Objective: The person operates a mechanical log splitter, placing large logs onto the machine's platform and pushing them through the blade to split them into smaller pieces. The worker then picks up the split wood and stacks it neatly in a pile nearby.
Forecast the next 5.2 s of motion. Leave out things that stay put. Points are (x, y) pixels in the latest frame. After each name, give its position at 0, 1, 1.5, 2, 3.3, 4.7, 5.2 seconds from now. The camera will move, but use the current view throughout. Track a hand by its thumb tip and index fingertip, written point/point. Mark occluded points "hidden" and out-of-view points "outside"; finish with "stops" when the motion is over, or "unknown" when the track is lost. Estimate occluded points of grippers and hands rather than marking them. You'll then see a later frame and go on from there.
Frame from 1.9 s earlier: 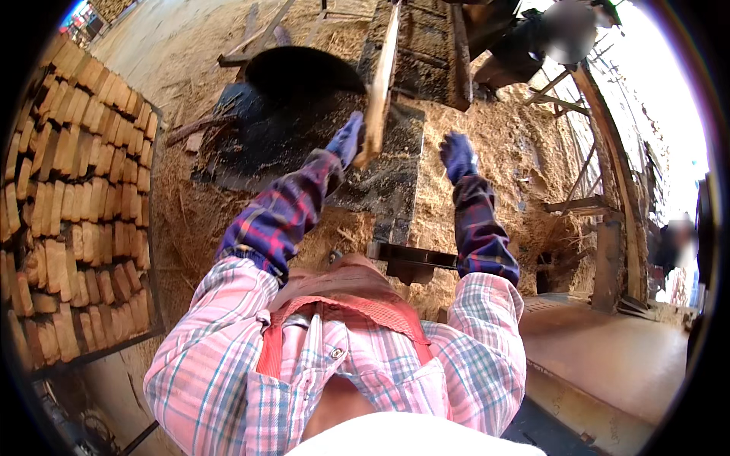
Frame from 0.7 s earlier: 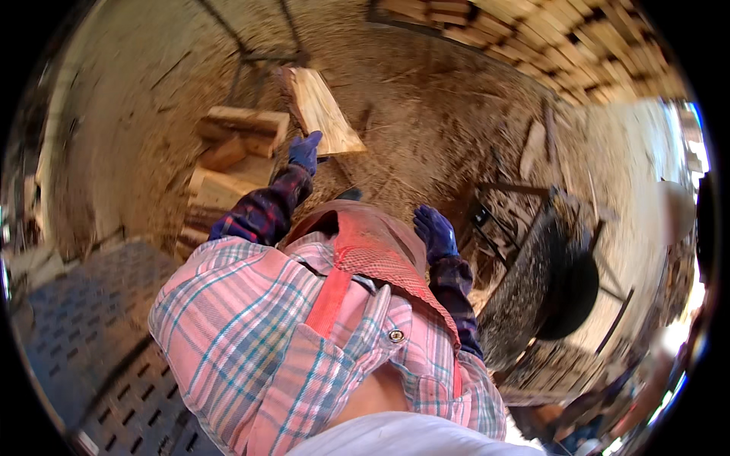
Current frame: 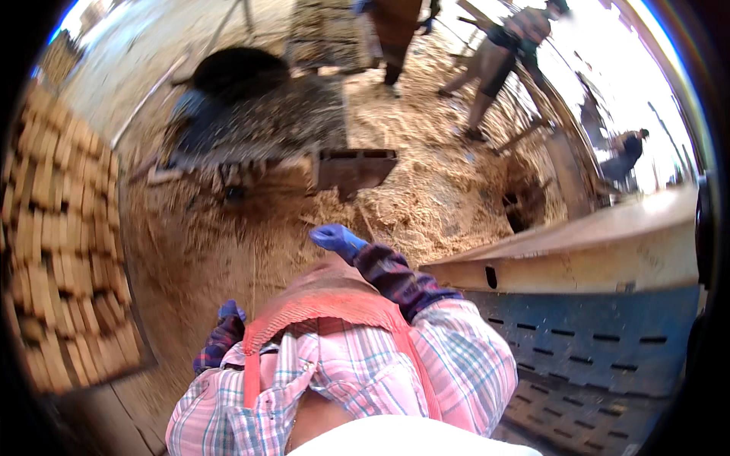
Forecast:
left hand: (229, 299)/(234, 302) (295, 224)/(293, 234) (173, 322)/(177, 320) (205, 296)/(206, 298) (199, 260)/(202, 259) (174, 225)/(172, 229) (216, 172)/(223, 177)
right hand: (312, 237)/(321, 244) (379, 265)/(380, 266) (272, 235)/(275, 234) (266, 236)/(272, 237) (230, 316)/(241, 315) (249, 289)/(256, 290) (252, 180)/(255, 177)

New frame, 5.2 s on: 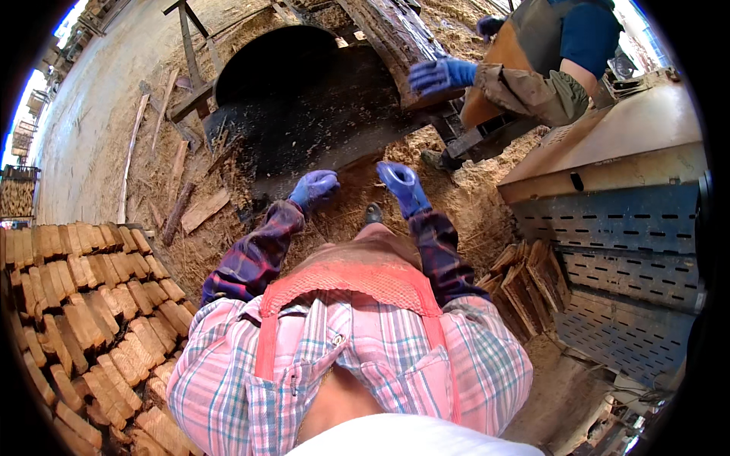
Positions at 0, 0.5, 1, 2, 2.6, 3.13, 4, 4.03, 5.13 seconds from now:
narrow reddish bark strip: (394, 40) (407, 54) (401, 62) (372, 48) (344, 61) (381, 46) (351, 54) (347, 57) (366, 55)
rough orange-brown wood slab: hidden (431, 75) (432, 81) (412, 79) (391, 94) (421, 72) (392, 79) (388, 81) (409, 79)
left hand: (334, 177)/(338, 179) (417, 99)/(421, 102) (427, 117)/(420, 116) (388, 71)/(385, 70) (360, 85)/(358, 84) (406, 71)/(405, 70) (370, 77)/(368, 75) (365, 79)/(363, 77) (387, 74)/(385, 73)
right hand: (384, 169)/(381, 165) (423, 74)/(428, 74) (429, 58)/(444, 48) (418, 70)/(435, 75) (399, 76)/(413, 79) (434, 66)/(448, 73) (403, 63)/(415, 70) (398, 65)/(411, 72) (415, 61)/(427, 71)

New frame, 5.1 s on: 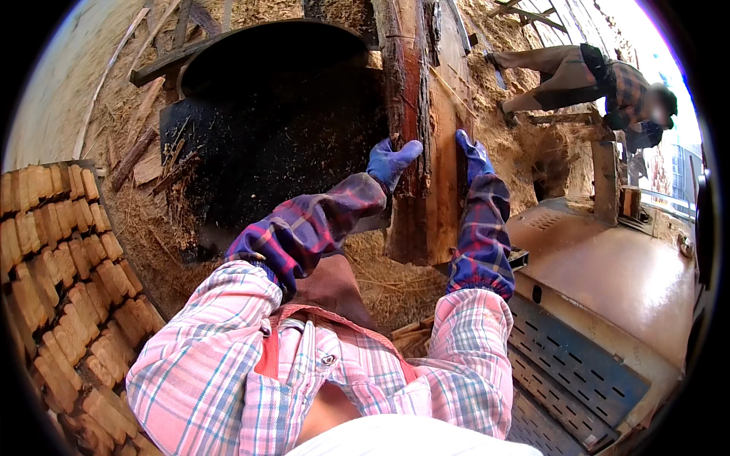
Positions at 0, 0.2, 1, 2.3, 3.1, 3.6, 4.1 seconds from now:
narrow reddish bark strip: (406, 103) (407, 99) (210, 177) (113, 156) stops
rough orange-brown wood slab: (439, 154) (439, 151) (404, 173) (388, 148) (278, 189) (256, 241) (391, 395)
flat brown sawn board: hidden hidden hidden hidden hidden (153, 318) (178, 346)
left hand: (418, 145)/(416, 137) (419, 145)/(417, 136) (209, 204)/(215, 196) (375, 207)/(340, 159) (257, 236)/(229, 197) (257, 282)/(232, 252) (346, 399)/(359, 378)
right hand: (458, 132)/(462, 142) (457, 132)/(464, 142) (417, 138)/(426, 147) (426, 134)/(428, 134) (308, 153)/(316, 153) (280, 254)/(279, 243) (383, 409)/(383, 401)

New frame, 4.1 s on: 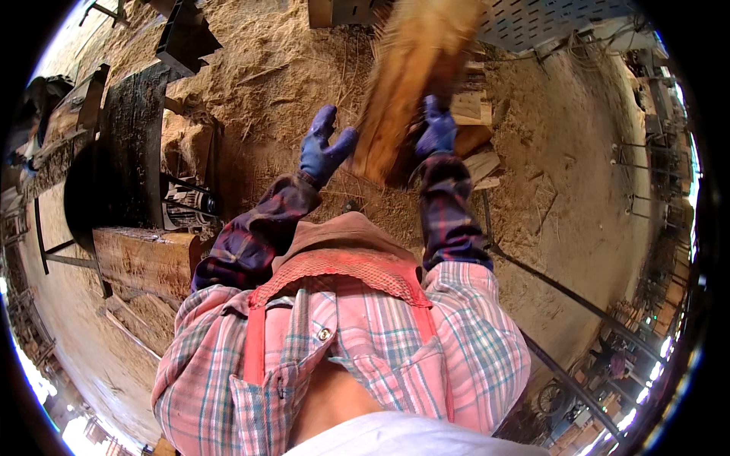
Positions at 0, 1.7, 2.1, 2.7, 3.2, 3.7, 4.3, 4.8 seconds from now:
wide rounded streaky wood slab: hidden hidden (110, 98) (136, 79) (134, 95) (131, 82) (130, 84) (126, 111)
left hand: (349, 132)/(329, 110) outside (140, 183)/(143, 185) (153, 76)/(152, 106) (147, 98)/(150, 125) (147, 82)/(149, 108) (142, 74)/(136, 71) (139, 104)/(134, 99)
right hand: (433, 100)/(429, 101) outside (110, 87)/(113, 67) (130, 55)/(148, 55) (137, 67)/(150, 61) (128, 58)/(144, 56) (141, 54)/(143, 54) (133, 78)/(138, 76)

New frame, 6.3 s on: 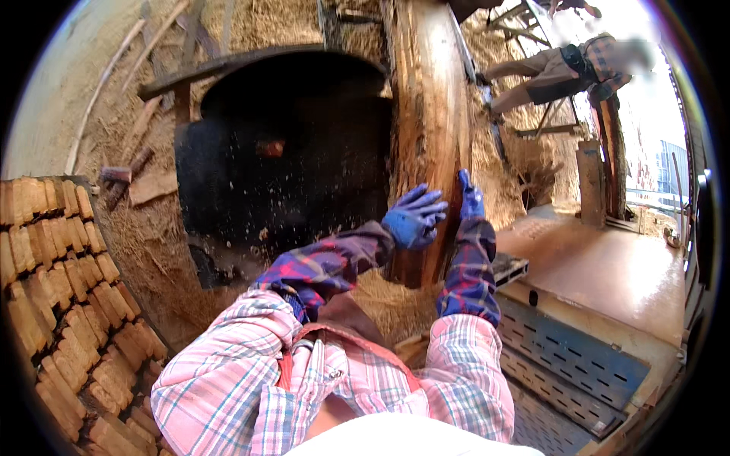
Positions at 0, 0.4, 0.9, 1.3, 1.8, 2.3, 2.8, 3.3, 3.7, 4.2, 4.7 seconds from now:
wide rounded streaky wood slab: (428, 177) (422, 172) (408, 168) (408, 170) (406, 167) (414, 179) (314, 243) (473, 393) hidden hidden hidden
pale plank with bark edge: hidden hidden hidden hidden hidden hidden hidden (610, 338) (610, 338) (525, 131) (532, 110)
left hand: (435, 229)/(441, 216) (431, 232)/(437, 218) (423, 227)/(430, 213) (426, 226)/(435, 210) (426, 233)/(426, 205) (398, 231)/(366, 193) (316, 309)/(294, 268) (451, 414)/(467, 389) (156, 230)/(135, 215) (213, 218)/(193, 202) (484, 191)/(436, 149)
right hand: (463, 169)/(460, 180) (454, 171)/(451, 177) (441, 162)/(436, 172) (445, 159)/(442, 171) (456, 160)/(438, 158) (440, 165)/(441, 166) (350, 242)/(340, 230) (485, 408)/(489, 399) (451, 339)/(444, 336) (524, 116)/(519, 109) (487, 114)/(478, 121)

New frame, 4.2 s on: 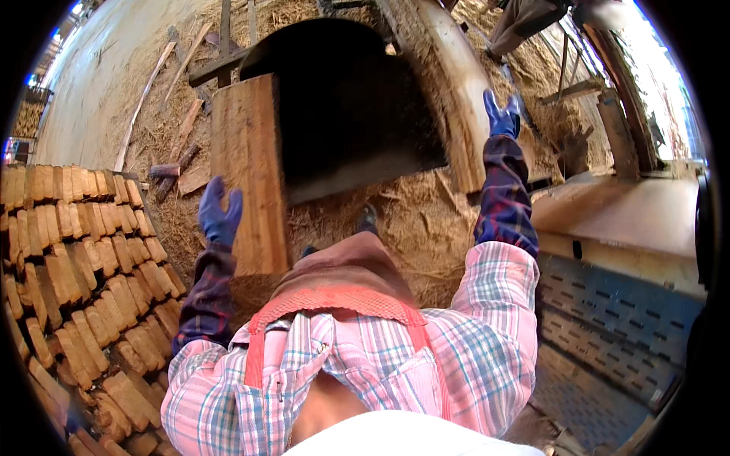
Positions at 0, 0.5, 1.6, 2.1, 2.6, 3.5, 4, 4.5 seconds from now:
pale plank with bark edge: (459, 103) (450, 83) (420, 101) (430, 92) (444, 88) (395, 93) (397, 93) (401, 96)
left hand: (244, 192)/(231, 182) (461, 167)/(420, 138) (443, 182)/(406, 149) (459, 178)/(426, 144) (460, 174)/(427, 141) (415, 180)/(388, 149) (425, 163)/(416, 139) (435, 159)/(425, 135)
right hand: (498, 98)/(497, 93) (468, 103)/(466, 111) (456, 113)/(462, 123) (474, 109)/(474, 121) (475, 112)/(474, 119) (440, 108)/(436, 122) (451, 111)/(450, 126) (457, 106)/(457, 113)

